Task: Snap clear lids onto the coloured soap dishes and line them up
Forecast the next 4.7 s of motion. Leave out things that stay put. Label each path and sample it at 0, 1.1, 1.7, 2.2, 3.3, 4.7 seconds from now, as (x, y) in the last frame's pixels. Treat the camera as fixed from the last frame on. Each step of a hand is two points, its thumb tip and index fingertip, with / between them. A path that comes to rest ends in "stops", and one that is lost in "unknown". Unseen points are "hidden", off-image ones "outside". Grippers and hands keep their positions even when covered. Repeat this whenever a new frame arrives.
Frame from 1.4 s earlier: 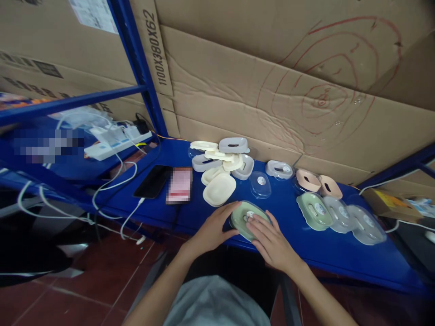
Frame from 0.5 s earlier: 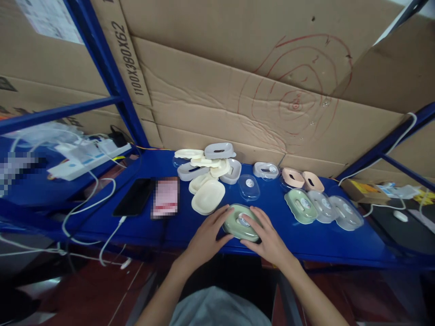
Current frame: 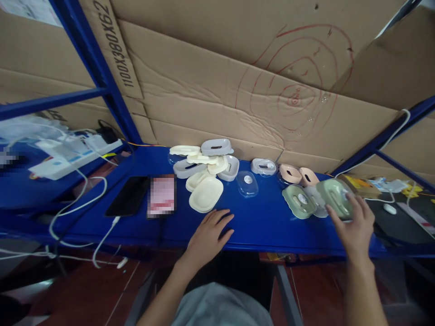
cream oval tray: (206, 194) (238, 204) (241, 198) (237, 189) hidden hidden
grey slotted soap dish: (228, 168) (228, 168) (230, 168) (246, 176) (238, 188) (235, 188)
clear lid with sticker: (247, 184) (257, 185) (265, 183) hidden (261, 183) (236, 185)
left hand: (230, 229)/(236, 216) (233, 215)/(241, 211) (237, 205)/(242, 194) (232, 196)/(233, 172) (233, 199)/(235, 186) (236, 199)/(234, 174)
right hand: (325, 208)/(345, 195) (252, 193)/(252, 180) (231, 178)/(228, 170) (254, 185)/(249, 182) (252, 185)/(249, 178) (240, 195)/(233, 186)

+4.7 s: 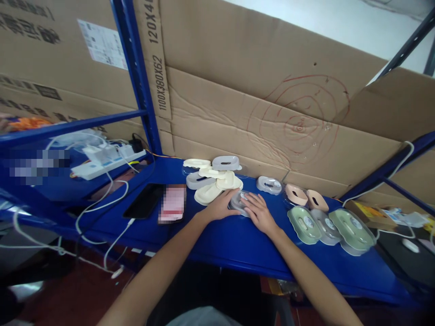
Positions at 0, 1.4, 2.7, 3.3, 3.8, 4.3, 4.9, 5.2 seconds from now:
grey slotted soap dish: (241, 203) (265, 196) stops
clear lid with sticker: (242, 200) (264, 194) stops
grey slotted soap dish: (199, 180) (199, 180) (238, 203) stops
clear lid with sticker: hidden hidden (245, 171) (243, 171) (246, 189) (242, 199) stops
left hand: (241, 214)/(241, 189) (237, 205)/(245, 203) (237, 211)/(238, 206) (244, 172)/(243, 164) (239, 183)/(239, 185) (232, 197)/(237, 196) (237, 210)/(238, 199) (237, 213)/(237, 199)
right hand: (245, 210)/(239, 201) (243, 211)/(240, 196) (244, 213)/(238, 204) (242, 214)/(238, 204) (254, 203)/(253, 193) (248, 208)/(245, 195) (243, 214)/(240, 201) (243, 214)/(241, 199)

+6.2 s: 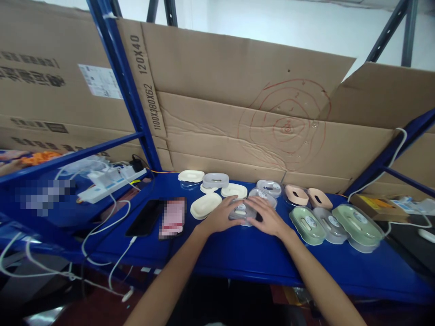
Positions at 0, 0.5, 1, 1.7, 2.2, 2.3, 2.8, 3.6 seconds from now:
grey slotted soap dish: (262, 197) (258, 201) (249, 202) (245, 193) (247, 185) stops
clear lid with sticker: (262, 196) (258, 199) (249, 200) (245, 190) (247, 183) stops
grey slotted soap dish: (242, 214) (243, 217) (247, 228) (249, 212) (258, 197) (256, 197) (242, 196) (242, 196)
clear lid with sticker: (242, 211) (243, 214) (246, 224) (247, 210) (257, 195) (255, 196) (250, 195) (241, 195)
grey slotted soap dish: (268, 187) (268, 187) (267, 188) (268, 186) (268, 189) (269, 190) (263, 198) (276, 202)
left hand: (244, 223)/(245, 202) (243, 231)/(243, 207) (248, 244)/(253, 212) (251, 224)/(250, 201) (260, 209)/(261, 190) (257, 210)/(259, 192) (258, 217)/(262, 196) (280, 215)/(282, 211)
right hand: (249, 217)/(245, 200) (259, 214)/(259, 195) (263, 194)/(261, 184) (273, 190)/(269, 189) (274, 187)/(271, 186) (274, 190)/(271, 190) (268, 202)/(263, 196) (287, 194)/(289, 191)

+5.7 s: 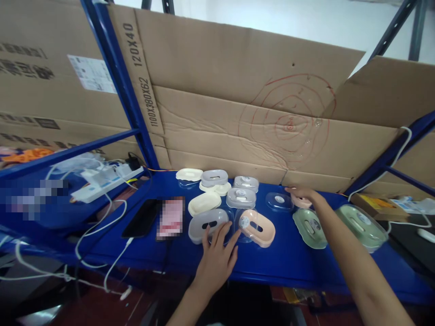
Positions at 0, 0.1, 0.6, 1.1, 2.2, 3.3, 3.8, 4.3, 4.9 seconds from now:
grey slotted soap dish: (246, 183) (246, 183) (246, 183) (246, 183) (245, 184) (277, 188) stops
clear lid with sticker: (246, 181) (246, 181) (246, 181) (246, 181) (245, 181) (277, 186) stops
grey slotted soap dish: (241, 197) (241, 197) (241, 197) (241, 197) (237, 198) (296, 203) stops
clear lid with sticker: (241, 195) (241, 195) (241, 195) (241, 195) (238, 194) (296, 200) stops
grey slotted soap dish: (209, 225) (205, 226) (205, 226) (205, 226) (205, 226) (216, 208) (235, 199) (229, 199) (229, 199)
pink slotted soap dish: (257, 227) (257, 227) (253, 242) (254, 245) (254, 245) (254, 245) (255, 217) (259, 218) (254, 219)
pink slotted soap dish: (300, 198) (289, 194) (269, 202) (273, 205) (246, 215) (252, 186) stops
clear lid with sticker: (279, 201) (271, 202) (267, 223) (275, 208) stops
clear lid with sticker: (243, 225) (243, 225) (243, 226) (241, 231) (241, 231) (238, 205) (235, 201) (231, 196) (231, 196)
left hand: (236, 246)/(242, 232) (238, 246)/(242, 231) (244, 252)/(245, 232) (244, 257)/(248, 235) (240, 254)/(250, 233) (243, 222)/(246, 203) (238, 204)/(238, 193) (220, 187)/(219, 177) (209, 193)/(209, 183)
right hand: (281, 188)/(283, 185) (275, 192)/(277, 189) (263, 206)/(262, 201) (272, 203)/(271, 203) (237, 198)/(237, 184) (260, 202)/(260, 188) (254, 217)/(250, 201) (250, 212)/(255, 196) (250, 205)/(247, 195)

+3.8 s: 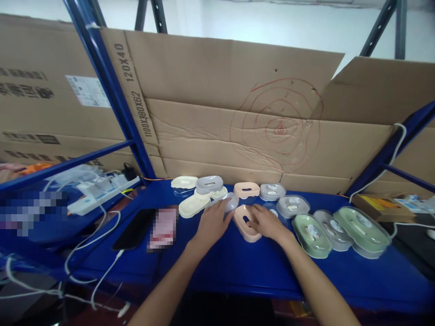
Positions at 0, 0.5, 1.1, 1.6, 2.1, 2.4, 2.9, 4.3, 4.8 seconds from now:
grey slotted soap dish: (209, 184) (209, 184) (209, 184) (216, 183) (220, 185) (219, 186) (214, 180) (234, 207) (237, 205)
cream oval tray: hidden hidden (205, 193) (204, 187) (208, 190) (207, 188) (214, 190) (228, 207) hidden
left hand: (231, 210)/(231, 199) (214, 193)/(213, 182) (204, 199)/(203, 189) (210, 193)/(211, 189) (211, 184)/(207, 181) (212, 184)/(208, 181) (205, 180)/(202, 177) (234, 187)/(244, 195) (240, 205)/(244, 193)
right hand: (249, 222)/(246, 206) (245, 218)/(251, 201) (244, 211)/(242, 200) (243, 212)/(242, 202) (242, 212)/(242, 201) (242, 212)/(241, 201) (243, 211)/(243, 196) (250, 205)/(245, 191) (252, 203)/(248, 188)

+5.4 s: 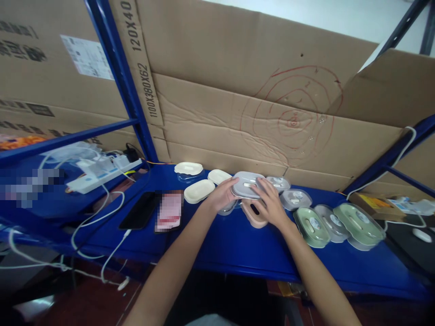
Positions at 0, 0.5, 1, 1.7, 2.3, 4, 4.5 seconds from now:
grey slotted soap dish: (249, 186) (236, 177) (244, 186) (245, 194) (244, 191) (289, 185) (293, 186)
clear lid with sticker: hidden (269, 198) (270, 185) (246, 191) (245, 188) (289, 182) (293, 183)
clear lid with sticker: (230, 193) (230, 193) hidden hidden hidden (231, 194) (227, 183)
left hand: (239, 177)/(244, 176) (223, 169)/(230, 168) (233, 172)/(240, 176) (235, 173)/(244, 179) (233, 175)/(239, 179) (242, 206)/(243, 191) (238, 187)/(230, 178)
right hand: (255, 198)/(252, 185) (263, 204)/(267, 194) (262, 195)/(264, 178) (249, 206)/(247, 188) (251, 203)/(249, 187) (277, 188)/(282, 176) (254, 209)/(250, 194)

